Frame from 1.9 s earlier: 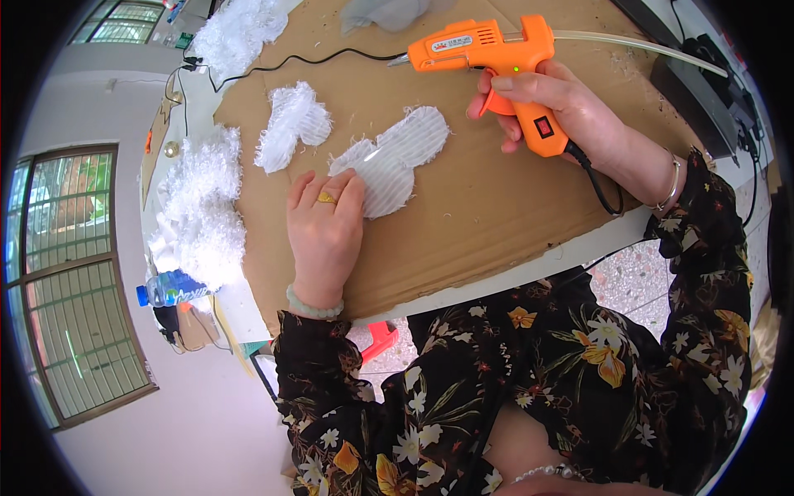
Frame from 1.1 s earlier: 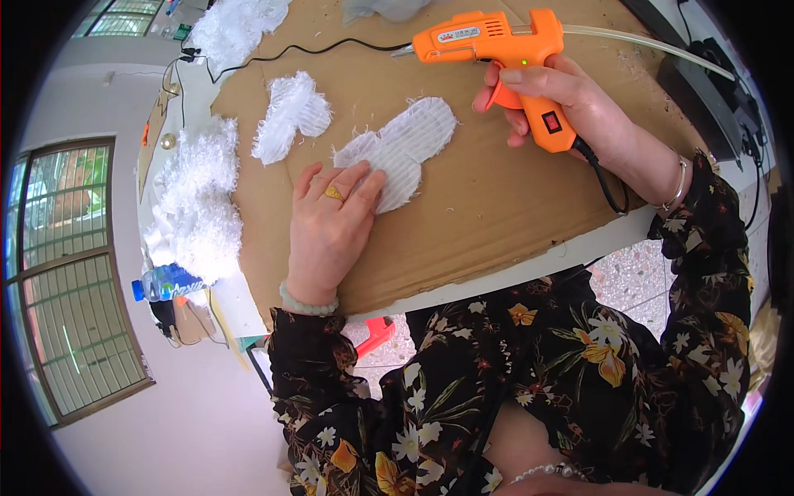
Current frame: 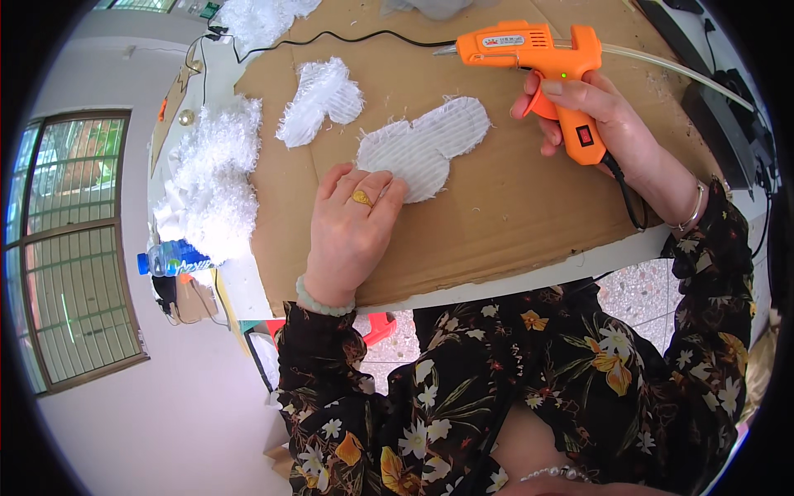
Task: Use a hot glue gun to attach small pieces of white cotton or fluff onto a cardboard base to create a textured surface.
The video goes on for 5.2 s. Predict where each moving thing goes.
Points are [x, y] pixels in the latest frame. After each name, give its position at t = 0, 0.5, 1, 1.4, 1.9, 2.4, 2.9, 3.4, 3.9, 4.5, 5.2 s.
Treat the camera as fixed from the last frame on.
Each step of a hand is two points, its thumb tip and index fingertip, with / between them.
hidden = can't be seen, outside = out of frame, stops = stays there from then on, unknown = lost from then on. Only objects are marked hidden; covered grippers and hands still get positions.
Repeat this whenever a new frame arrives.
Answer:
orange hot glue gun: [550, 61] [551, 62] [551, 63] [552, 62] [548, 59] [552, 64] [555, 55] [623, 32] hidden [488, 59] [494, 61]
white ribbed wing-shaped fabric piece: [422, 146] [422, 146] [422, 146] [422, 146] [422, 146] [422, 146] [422, 146] [426, 131] [422, 134] [433, 143] [433, 142]
left hand: [390, 198]/[398, 182] [392, 197]/[402, 181] [393, 198]/[405, 180] [392, 196]/[406, 179] [394, 197]/[405, 181] [411, 210]/[417, 191] [428, 203]/[425, 166] [451, 191]/[440, 150] [454, 191]/[439, 151] [466, 214]/[461, 170] [458, 206]/[453, 162]
right hand: [547, 82]/[524, 84] [550, 78]/[526, 85] [551, 80]/[527, 86] [550, 78]/[527, 87] [548, 80]/[522, 85] [556, 85]/[529, 84] [553, 76]/[528, 78] [629, 57]/[589, 45] unknown

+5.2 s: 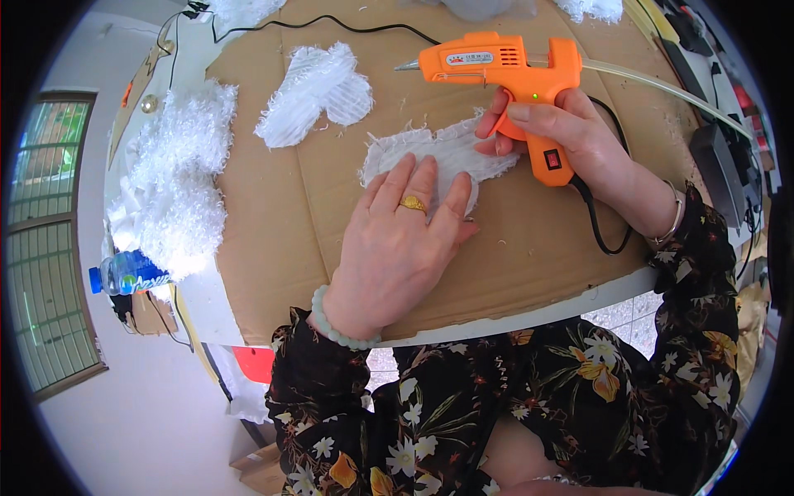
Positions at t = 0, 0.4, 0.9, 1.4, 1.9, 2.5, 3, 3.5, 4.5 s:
orange hot glue gun: [522, 79] [522, 79] [531, 77] [509, 87] [387, 76] [491, 80] [496, 128] [490, 131] [501, 129]
white ribbed wing-shaped fabric piece: [440, 154] [442, 154] [438, 155] [432, 159] [432, 161] [431, 155] [431, 162] stops
left hand: [460, 223]/[463, 178] [456, 224]/[463, 177] [455, 228]/[457, 182] [458, 237]/[455, 189] [464, 240]/[464, 189] [461, 236]/[457, 187] [462, 237]/[458, 187] [459, 242]/[456, 196] [457, 240]/[456, 193]
right hand: [516, 107]/[492, 104] [514, 107]/[491, 107] [526, 118]/[497, 108] [517, 122]/[479, 117] [380, 83]/[374, 109] [493, 108]/[463, 107] [496, 167]/[487, 143] [494, 165]/[483, 145] [509, 171]/[497, 142]

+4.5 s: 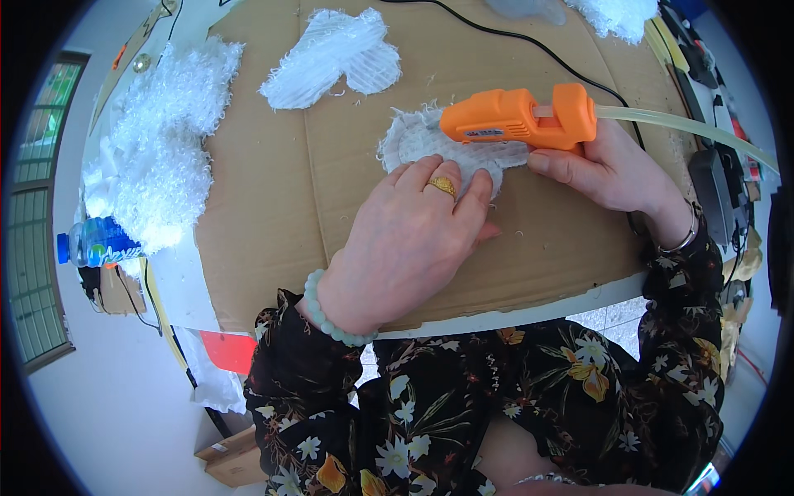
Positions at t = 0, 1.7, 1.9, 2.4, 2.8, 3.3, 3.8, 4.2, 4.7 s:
orange hot glue gun: [531, 124] [527, 118] [518, 118] [526, 118] [598, 103] [563, 129] [584, 125] [576, 131] [590, 114]
right hand: [536, 166]/[523, 136] [536, 155]/[529, 119] [527, 154]/[521, 116] [535, 156]/[533, 122] [601, 147]/[583, 95] [571, 174]/[561, 125] [587, 167]/[585, 128] [579, 166]/[578, 142] [584, 159]/[576, 117]

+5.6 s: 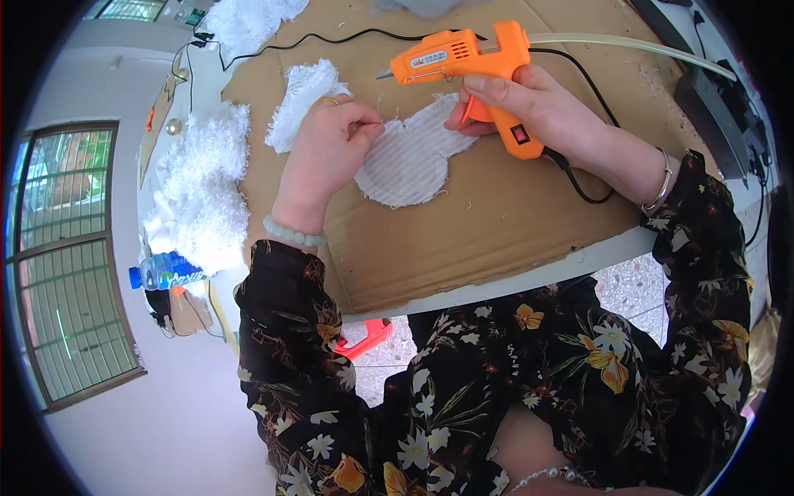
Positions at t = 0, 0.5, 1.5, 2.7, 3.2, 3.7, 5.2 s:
orange hot glue gun: [480, 69] [483, 68] [483, 68] [497, 106] [500, 107] [515, 102] [536, 87]
white ribbed wing-shaped fabric piece: [413, 154] [422, 150] [417, 150] [424, 157] [423, 158] [427, 158] [438, 154]
left hand: [373, 130]/[373, 127] [393, 165]/[392, 147] [385, 174]/[376, 147] [396, 130]/[407, 123] [396, 133]/[409, 126] [396, 138]/[413, 131] [397, 142]/[435, 118]
right hand: [469, 78]/[457, 102] [473, 77]/[459, 102] [470, 79]/[459, 102] [506, 142]/[492, 110] [510, 144]/[499, 108] [524, 138]/[516, 105] [541, 120]/[543, 92]

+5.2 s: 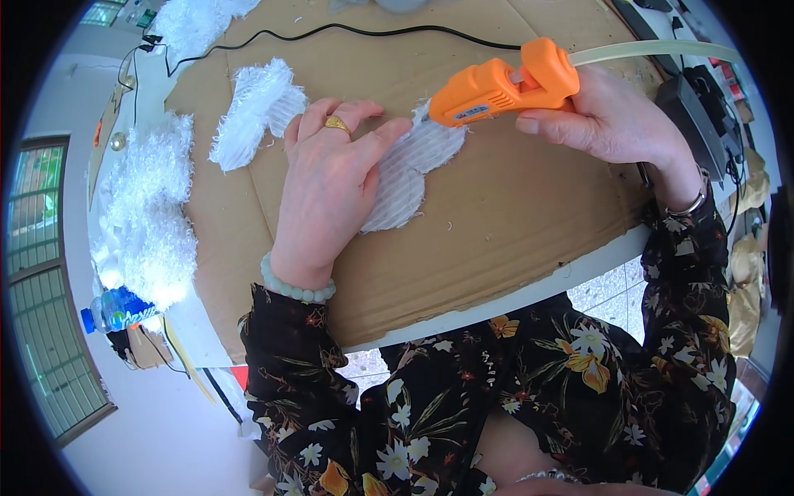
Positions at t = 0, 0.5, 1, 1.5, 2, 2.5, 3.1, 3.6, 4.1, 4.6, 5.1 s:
orange hot glue gun: [516, 91] [527, 83] [526, 87] [527, 87] [526, 89] [523, 87] [530, 95] [530, 94] [529, 91] [531, 104] [507, 109]
left hand: [354, 153]/[397, 124] [371, 154]/[404, 130] [374, 154]/[403, 132] [369, 139]/[396, 105] [375, 141]/[407, 121] [373, 145]/[403, 123] [367, 144]/[403, 120] [369, 139]/[402, 116] [374, 140]/[403, 118] [381, 137]/[400, 122] [378, 135]/[394, 121]
right hand: [525, 129]/[520, 96] [535, 119]/[523, 80] [536, 125]/[530, 93] [536, 124]/[526, 88] [531, 123]/[528, 96] [530, 122]/[524, 92] [539, 131]/[534, 103] [541, 133]/[533, 104] [536, 126]/[536, 102] [537, 141]/[536, 110] [516, 149]/[518, 113]

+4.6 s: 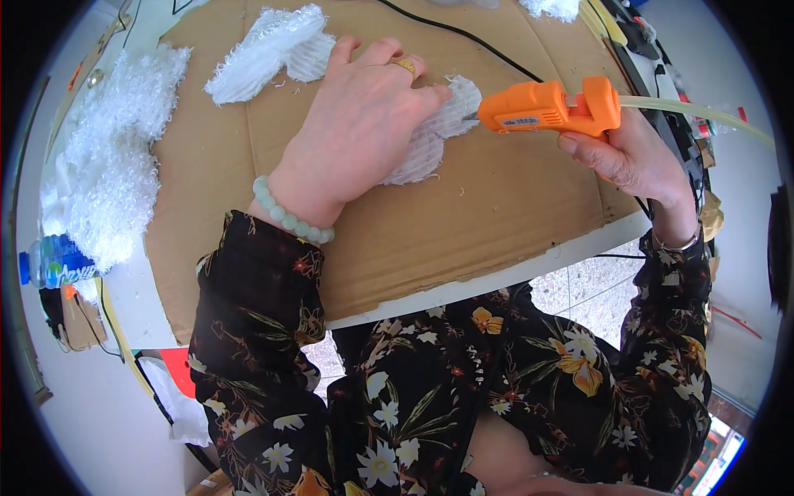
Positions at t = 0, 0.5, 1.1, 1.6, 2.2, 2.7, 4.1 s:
orange hot glue gun: [561, 112] [542, 110] [536, 112] [538, 109] [549, 108] [547, 109] [598, 77]
left hand: [411, 106]/[431, 97] [407, 104]/[425, 95] [409, 100]/[427, 92] [385, 92]/[425, 75] [388, 92]/[424, 79] [399, 92]/[416, 88] [391, 101]/[435, 90]
right hand: [563, 144]/[561, 119] [547, 147]/[547, 117] [543, 152]/[541, 117] [543, 146]/[543, 116] [556, 144]/[551, 116] [553, 144]/[548, 114] [589, 106]/[582, 101]

